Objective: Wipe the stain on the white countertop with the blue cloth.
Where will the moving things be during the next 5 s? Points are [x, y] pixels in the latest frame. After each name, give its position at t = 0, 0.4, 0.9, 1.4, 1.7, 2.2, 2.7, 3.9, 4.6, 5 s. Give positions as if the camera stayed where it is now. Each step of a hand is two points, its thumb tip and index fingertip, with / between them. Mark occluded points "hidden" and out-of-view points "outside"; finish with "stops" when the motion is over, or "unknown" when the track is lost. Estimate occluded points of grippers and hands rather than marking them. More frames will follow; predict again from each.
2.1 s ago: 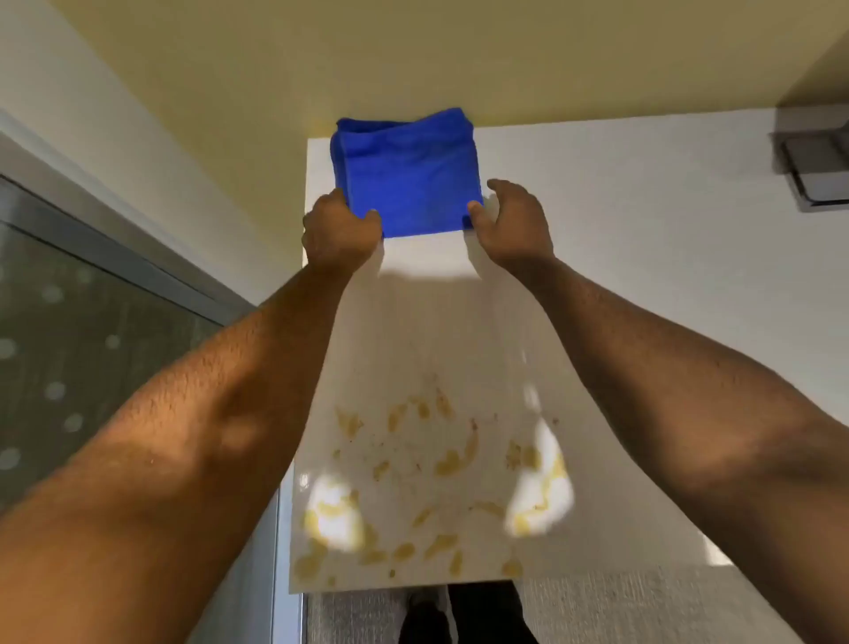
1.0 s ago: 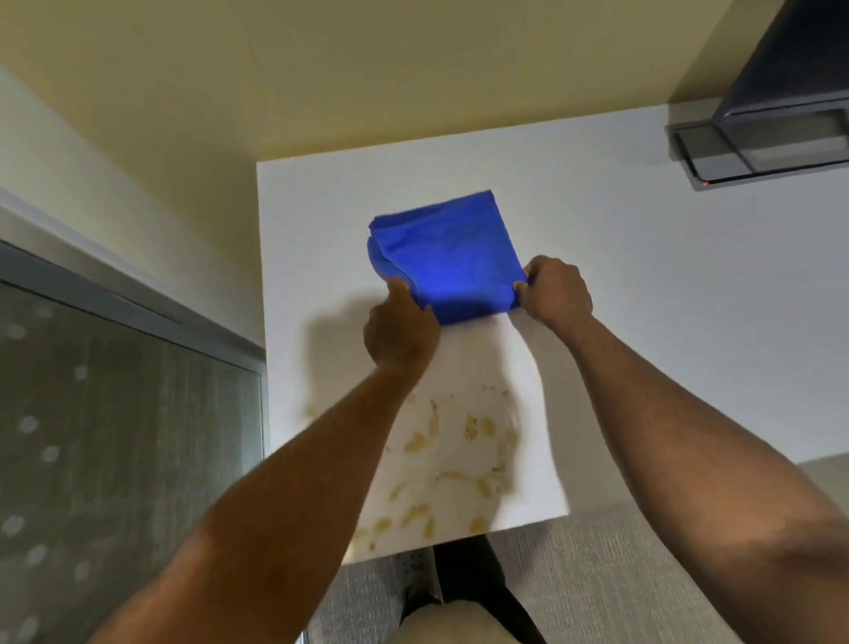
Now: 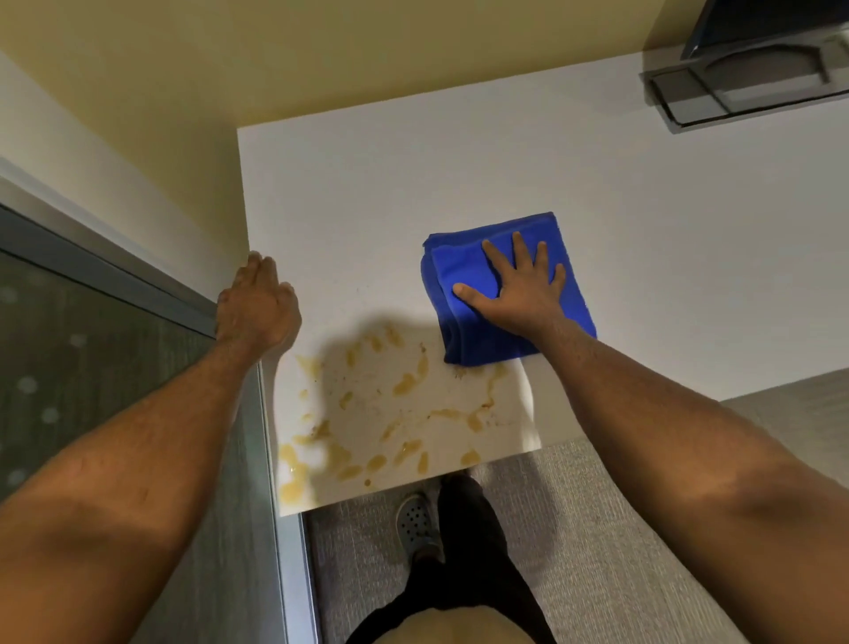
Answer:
blue cloth: [504, 287] [554, 264] [537, 300] [537, 322] [501, 281] [516, 255] [520, 264] [504, 272] [494, 296] [366, 325]
left hand: [283, 286]/[268, 263] [288, 284]/[267, 259] [290, 281]/[266, 255] [289, 284]/[268, 256] [289, 284]/[269, 256] [292, 282]/[273, 257] [290, 285]/[266, 255] [292, 285]/[265, 257] [277, 272]/[268, 242] [276, 262]/[267, 235]
right hand: [461, 288]/[490, 243] [526, 259]/[537, 225] [508, 305]/[505, 268] [522, 312]/[516, 279] [475, 277]/[484, 244] [480, 250]/[489, 219] [497, 261]/[499, 231] [478, 270]/[487, 238] [465, 288]/[482, 255] [351, 344]/[346, 308]

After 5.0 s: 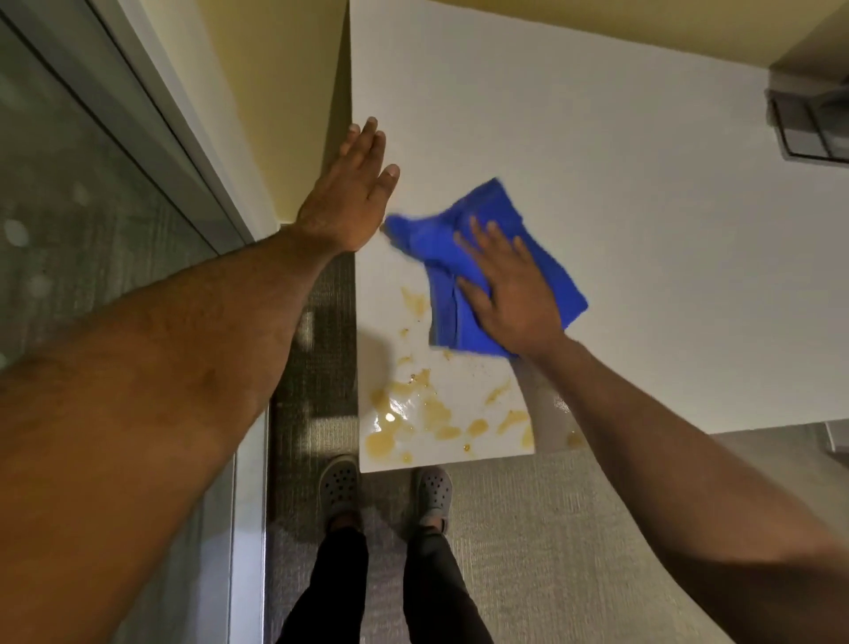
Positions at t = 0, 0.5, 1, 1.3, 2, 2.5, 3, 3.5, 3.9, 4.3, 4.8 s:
blue cloth: [488, 272] [509, 239] [464, 266] [468, 295] [454, 310] [553, 370] [621, 396] [612, 380] [562, 410] [506, 425] [461, 429]
left hand: [391, 170]/[376, 135] [389, 181]/[378, 138] [385, 179]/[381, 138] [354, 186]/[372, 139] [400, 184]/[384, 137] [400, 219]/[366, 177] [412, 241]/[369, 191] [421, 250]/[372, 189] [418, 245]/[375, 193] [417, 244]/[391, 192] [418, 244]/[394, 198]
right hand: [467, 290]/[465, 247] [478, 232]/[487, 196] [424, 276]/[417, 233] [445, 303]/[431, 265] [432, 333]/[416, 292] [541, 372]/[523, 335] [607, 386]/[602, 347] [597, 373]/[602, 334] [545, 414]/[538, 369] [490, 438]/[474, 394] [459, 438]/[438, 397]

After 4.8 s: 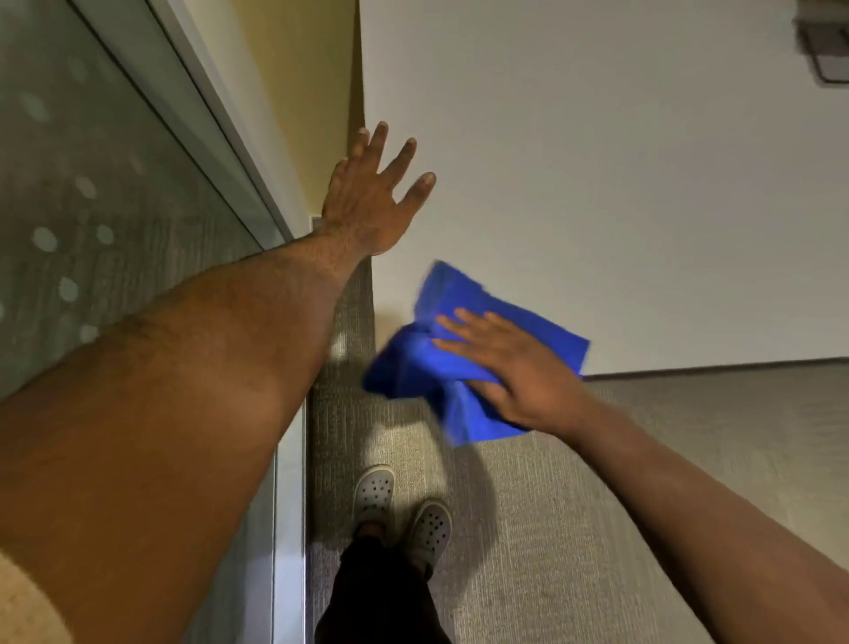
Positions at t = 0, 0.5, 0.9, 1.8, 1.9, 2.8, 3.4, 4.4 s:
blue cloth: [475, 352] [409, 362] [539, 342] [407, 300] [398, 259] [405, 365] [599, 273] [573, 341]
left hand: [428, 181]/[407, 146] [428, 178]/[411, 145] [429, 181]/[412, 146] [394, 129]/[397, 146] [395, 114]/[398, 145] [401, 125]/[383, 145] [441, 198]/[394, 148] [435, 250]/[392, 197]
right hand: [474, 360]/[452, 322] [398, 381]/[368, 346] [534, 360]/[512, 324] [370, 300]/[358, 270] [356, 258]/[361, 241] [373, 374]/[369, 351] [591, 262]/[608, 232] [555, 347]/[598, 345]

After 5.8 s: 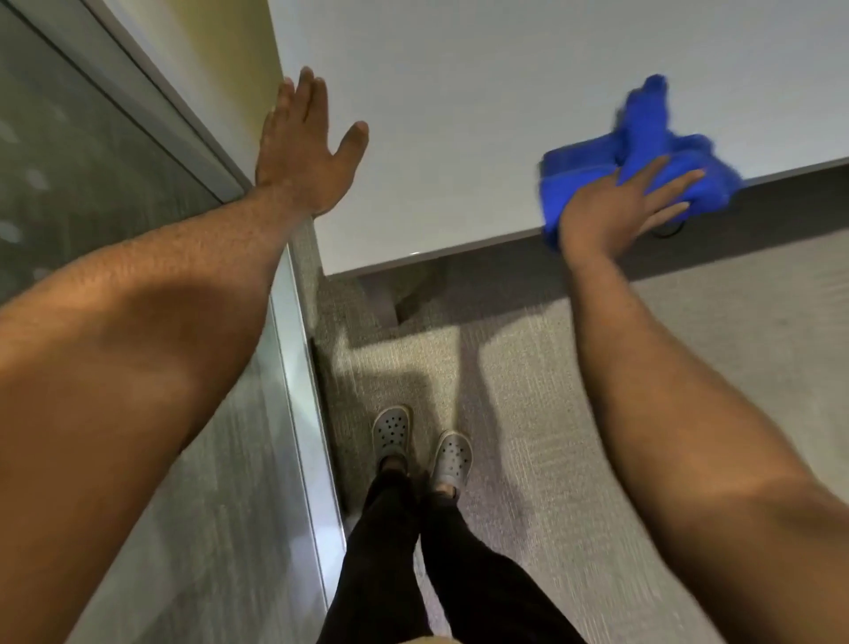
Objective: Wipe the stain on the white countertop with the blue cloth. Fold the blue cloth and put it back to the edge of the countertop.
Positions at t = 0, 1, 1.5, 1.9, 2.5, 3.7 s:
blue cloth: [634, 170] [546, 81] [495, 53] [495, 92] [483, 80] outside
left hand: [359, 130]/[312, 85] [358, 131]/[312, 77] [364, 124]/[320, 85] [357, 125]/[314, 84] [419, 67]/[377, 87] outside
right hand: [604, 174]/[649, 164] [489, 67]/[526, 26] [442, 61]/[465, 15] [442, 106]/[467, 45] [531, 15]/outside outside

